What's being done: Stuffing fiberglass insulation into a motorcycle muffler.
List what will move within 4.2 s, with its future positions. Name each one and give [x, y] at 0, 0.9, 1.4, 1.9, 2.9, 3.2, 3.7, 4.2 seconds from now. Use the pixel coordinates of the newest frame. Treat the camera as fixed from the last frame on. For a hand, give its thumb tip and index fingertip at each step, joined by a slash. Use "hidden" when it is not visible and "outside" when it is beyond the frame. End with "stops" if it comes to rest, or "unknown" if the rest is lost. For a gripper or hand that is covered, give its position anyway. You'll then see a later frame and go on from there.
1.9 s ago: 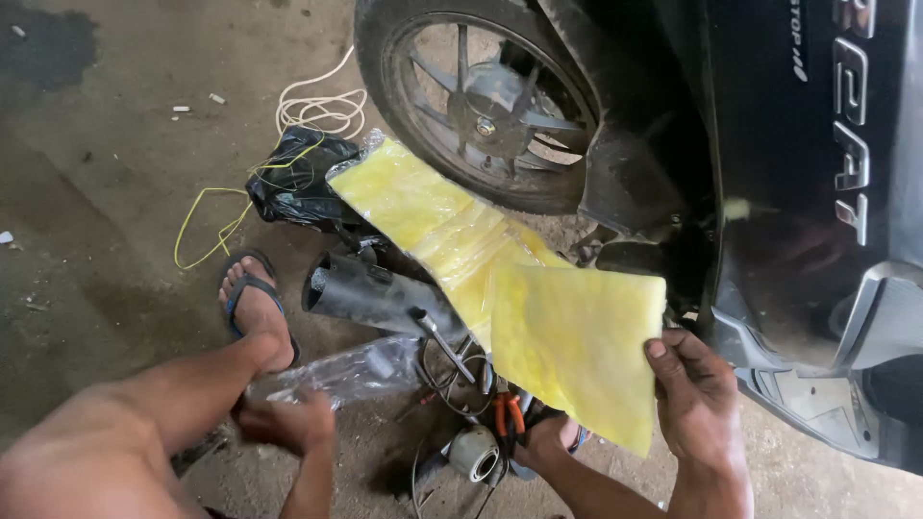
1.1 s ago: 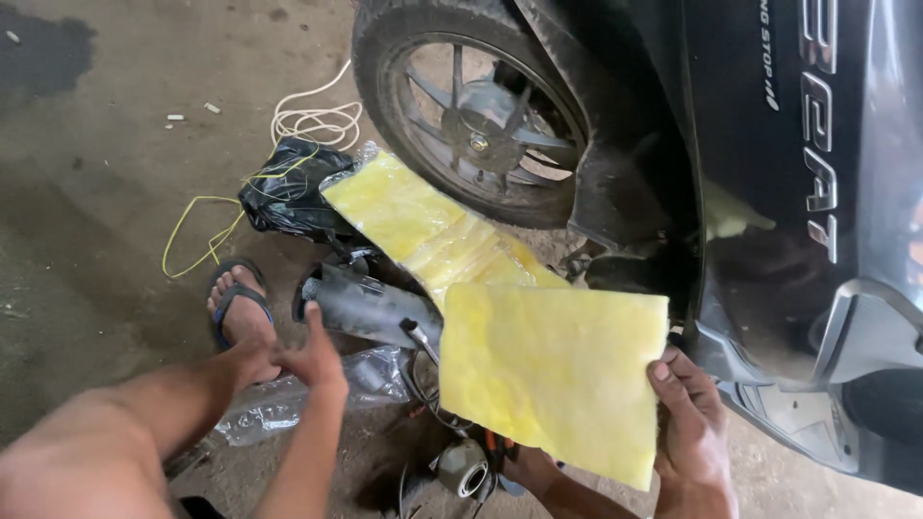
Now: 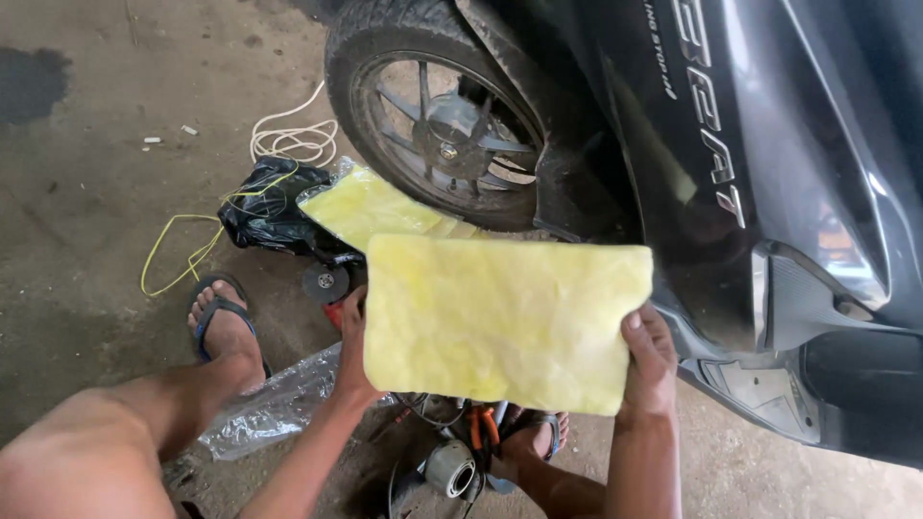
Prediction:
yellow fiberglass sheet: [505, 320] [461, 306] [495, 284] [461, 289] [459, 297] [455, 298] [454, 290] [477, 277]
black muffler canister: [361, 306] [414, 320] [447, 329] [436, 338] [442, 349] [440, 349] [447, 348] [448, 336]
left hand: [429, 353]/[388, 282] [438, 354]/[428, 310] [468, 361]/[409, 298] [460, 369]/[430, 305] [459, 373]/[451, 304] [455, 370]/[444, 314] [458, 372]/[441, 305] [460, 369]/[439, 293]
right hand: [635, 316]/[622, 301] [416, 357]/[468, 301] [529, 311]/[530, 285] [485, 312]/[495, 285] [471, 328]/[476, 320] [461, 334]/[471, 320] [473, 337]/[480, 313] [492, 318]/[501, 289]

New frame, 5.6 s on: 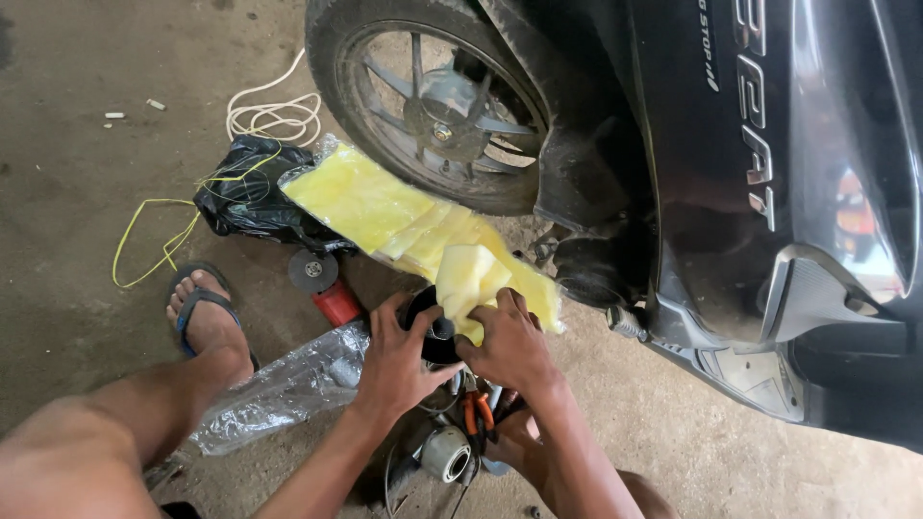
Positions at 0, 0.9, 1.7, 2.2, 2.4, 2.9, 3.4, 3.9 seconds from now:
yellow fiberglass sheet: [469, 285] [449, 295] [449, 297] [446, 304] [443, 309] [437, 319] [433, 322] [429, 322]
black muffler canister: [436, 332] [433, 333] [441, 323] [438, 322] [432, 328] [426, 346] [424, 348] [431, 351]
left hand: [457, 365]/[437, 311] [456, 363]/[433, 314] [452, 369]/[436, 309] [460, 362]/[418, 300] [438, 343]/[411, 287] [419, 312]/[425, 294] [423, 347]/[433, 311] [435, 355]/[422, 308]
right hand: [457, 345]/[471, 323] [464, 331]/[457, 299] [471, 353]/[459, 331] [472, 320]/[469, 302] [458, 331]/[466, 306] [446, 329]/[459, 309] [442, 329]/[448, 308] [447, 333]/[446, 305]

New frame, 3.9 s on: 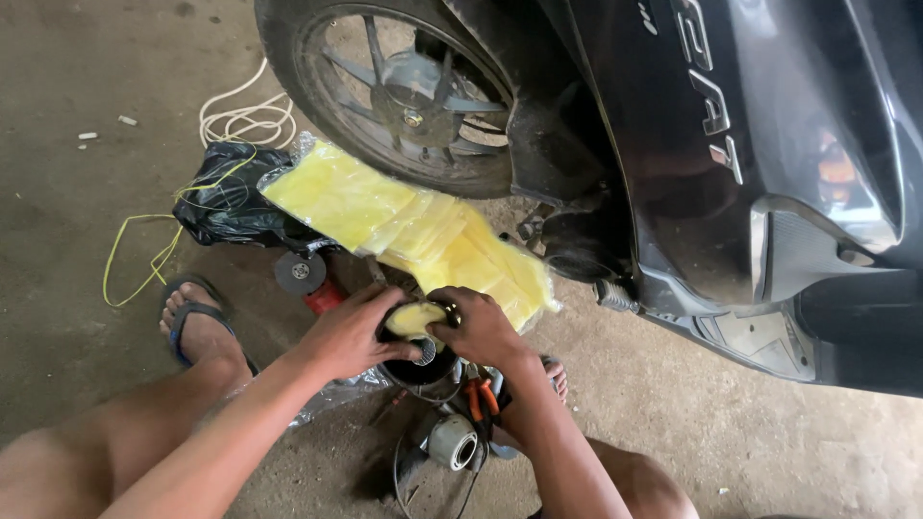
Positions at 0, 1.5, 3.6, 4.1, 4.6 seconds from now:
yellow fiberglass sheet: [414, 320] [403, 303] hidden hidden hidden
black muffler canister: [418, 349] [406, 321] [415, 345] [423, 347] [420, 352]
T-handle socket wrench: hidden [515, 309] hidden [395, 278] [447, 287]
left hand: [421, 353]/[406, 306] [399, 319]/[386, 280] [410, 333]/[407, 283] [418, 337]/[411, 293] [416, 348]/[411, 304]
right hand: [432, 330]/[430, 301] [497, 347]/[498, 350] unknown

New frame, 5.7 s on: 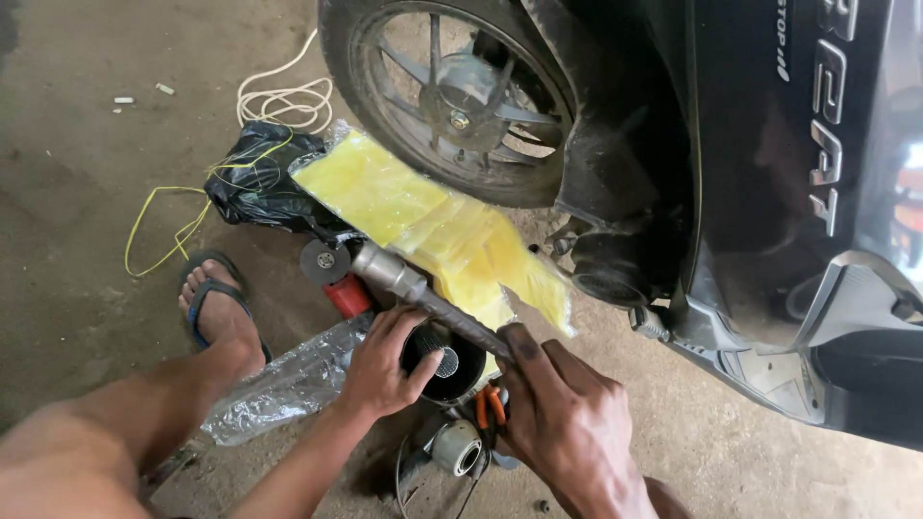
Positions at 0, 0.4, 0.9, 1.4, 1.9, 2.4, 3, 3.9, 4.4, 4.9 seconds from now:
black muffler canister: [444, 362] [442, 352] [444, 356] [442, 364] [445, 369] [448, 364] [446, 353] [440, 346] [407, 306] [404, 307]
T-handle socket wrench: [450, 314] [448, 309] [458, 290] [448, 299] [423, 299] [477, 307] [508, 289] [585, 304] [727, 392] [502, 371]
left hand: [439, 354]/[428, 313] [433, 344]/[418, 307] [436, 352]/[427, 311] [443, 357]/[437, 317] [447, 365]/[440, 326] [444, 360]/[436, 319] [439, 349]/[435, 307] [434, 345]/[428, 303] [396, 305]/[387, 267] [393, 310]/[384, 269]
right hand: [512, 361]/[515, 328] [485, 343]/[490, 315] [484, 331]/[491, 303] [482, 339]/[482, 306] [469, 342]/[463, 312] [500, 349]/[505, 321] [497, 334]/[505, 303] [551, 361]/[557, 326] [685, 421]/[699, 398] [517, 400]/[510, 389]

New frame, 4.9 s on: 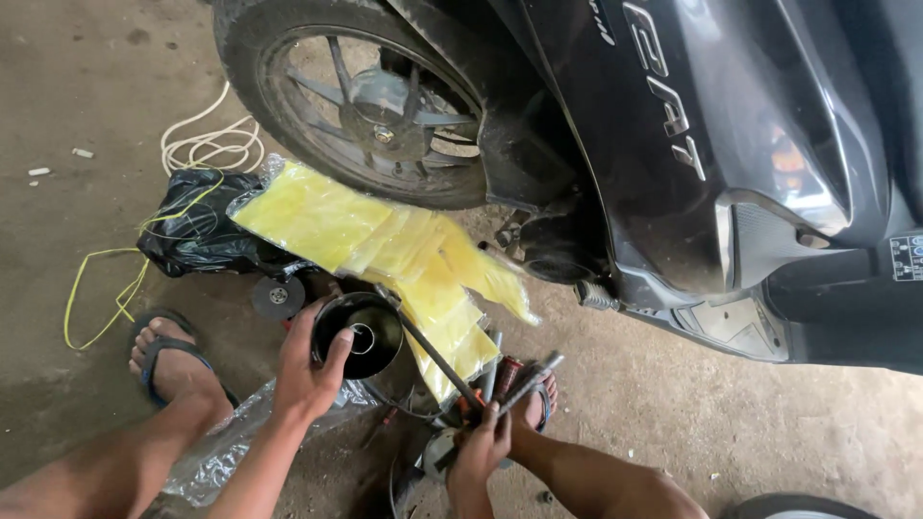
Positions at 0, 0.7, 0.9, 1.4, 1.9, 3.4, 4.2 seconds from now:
black muffler canister: [358, 334] [369, 341] [367, 343] [383, 336] [388, 338] [398, 354] [392, 342]
T-handle socket wrench: [459, 382] [440, 395] [440, 411] stops
yellow fiberglass sheet: [487, 277] [487, 277] [487, 277] [479, 272] [430, 304] [466, 358] [543, 338]
clear plastic wrapper: [495, 284] [495, 284] [495, 284] [482, 275] [430, 304] [462, 364] [438, 331]
left hand: [345, 340]/[332, 300] [346, 305]/[343, 291] [350, 302]/[347, 288] [379, 298]/[373, 280] [433, 354]/[405, 298] [414, 342]/[416, 336] [372, 302]/[378, 279]
right hand: [496, 406]/[489, 396] [453, 417]/[454, 407] [472, 375]/[497, 369] [498, 296]/[505, 289] [424, 350]/[421, 333] [522, 311]/[515, 316] [617, 339]/[614, 338]

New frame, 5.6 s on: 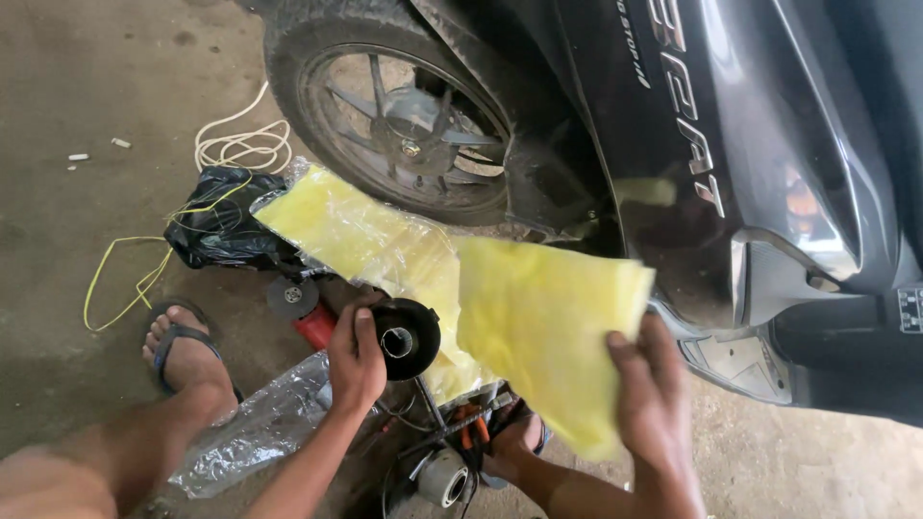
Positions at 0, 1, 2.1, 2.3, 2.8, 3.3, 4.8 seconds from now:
black muffler canister: [401, 339] [400, 344] [394, 341] [401, 351] [409, 354] [402, 352] [437, 349]
yellow fiberglass sheet: [551, 332] [439, 305] [425, 310] [423, 308] [426, 313] [416, 322] [439, 333]
left hand: [366, 317]/[379, 300] [369, 323]/[385, 306] [376, 340]/[379, 312] [381, 339]/[383, 313] [380, 337]/[395, 302] [377, 336]/[386, 300] [410, 340]/[406, 309]
right hand: [618, 345]/[608, 326] [408, 364]/[461, 312] [421, 367]/[429, 331] [424, 367]/[434, 340] [418, 371]/[428, 340] [438, 346]/[438, 327] [461, 409]/[445, 385]

